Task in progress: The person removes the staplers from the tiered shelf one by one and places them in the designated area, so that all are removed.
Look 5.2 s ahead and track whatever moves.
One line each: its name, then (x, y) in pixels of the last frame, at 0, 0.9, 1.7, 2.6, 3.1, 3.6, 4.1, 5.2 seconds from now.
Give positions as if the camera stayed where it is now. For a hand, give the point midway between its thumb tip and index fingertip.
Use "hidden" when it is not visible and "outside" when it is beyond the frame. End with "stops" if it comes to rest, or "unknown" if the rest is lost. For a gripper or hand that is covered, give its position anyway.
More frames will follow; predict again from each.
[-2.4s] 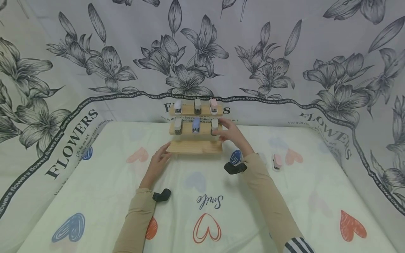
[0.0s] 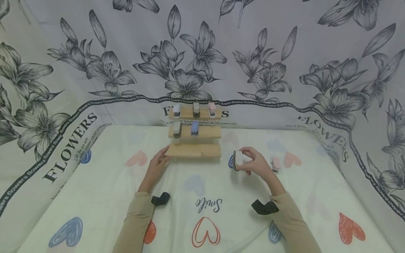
light grey stapler: (238, 160) (244, 179) (247, 183) stops
right hand: (233, 159) (241, 179) (243, 185) (243, 185) (244, 181) (230, 159) (212, 138) (191, 129)

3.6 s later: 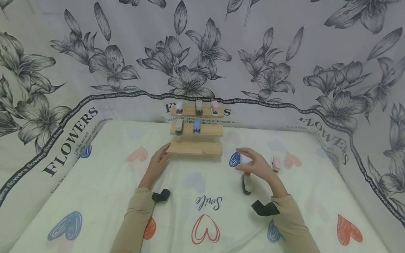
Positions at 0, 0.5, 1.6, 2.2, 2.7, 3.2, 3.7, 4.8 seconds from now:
blue stapler: (197, 126) (197, 126) (197, 126) (197, 125) (197, 126) (199, 128) (205, 136) (225, 151)
right hand: (233, 158) (215, 136) (193, 126) (193, 123) (193, 124) (195, 126) (200, 133) (221, 149)

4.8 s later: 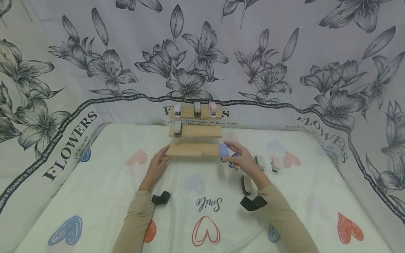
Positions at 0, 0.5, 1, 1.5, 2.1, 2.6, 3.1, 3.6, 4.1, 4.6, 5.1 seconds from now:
blue stapler: (224, 152) (236, 159) (242, 163) (251, 171) (262, 182) (265, 185) stops
right hand: (219, 150) (231, 158) (239, 163) (247, 170) (260, 181) (262, 185) (262, 186) (262, 186) (262, 186) (266, 177) (241, 155)

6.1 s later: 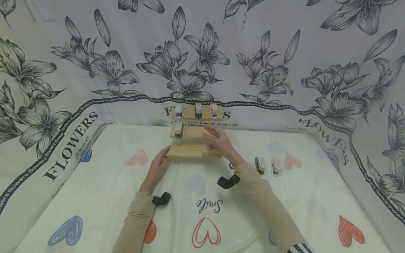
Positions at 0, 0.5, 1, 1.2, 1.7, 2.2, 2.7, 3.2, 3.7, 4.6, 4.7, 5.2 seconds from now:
light grey stapler: (178, 129) (178, 129) (178, 129) (178, 129) (179, 128) (179, 129) (181, 132) (185, 136) (191, 137) (204, 147) (206, 149) (214, 154)
right hand: (199, 131) (187, 130) (179, 131) (176, 131) (175, 128) (175, 127) (176, 130) (180, 134) (186, 136) (200, 146) (201, 147) (210, 152)

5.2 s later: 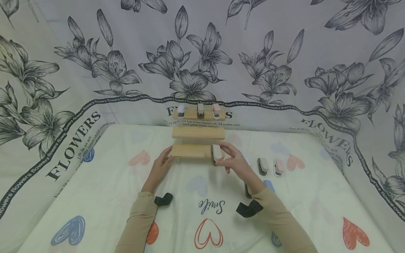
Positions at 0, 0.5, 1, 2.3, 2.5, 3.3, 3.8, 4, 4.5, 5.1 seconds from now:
light grey stapler: (216, 154) (229, 161) (245, 168) (280, 183) (283, 186) (283, 189) (283, 189) (283, 189) (284, 190) (282, 194)
right hand: (212, 152) (225, 160) (241, 167) (279, 182) (280, 185) (281, 189) (281, 190) (282, 190) (282, 191) (280, 164)

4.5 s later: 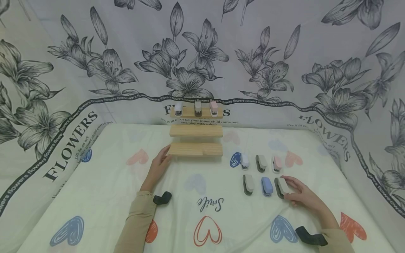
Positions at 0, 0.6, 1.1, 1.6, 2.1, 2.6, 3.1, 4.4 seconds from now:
right hand: (280, 187) (278, 161) (245, 133) (223, 115) (218, 107) (211, 106) (209, 107) (211, 110)

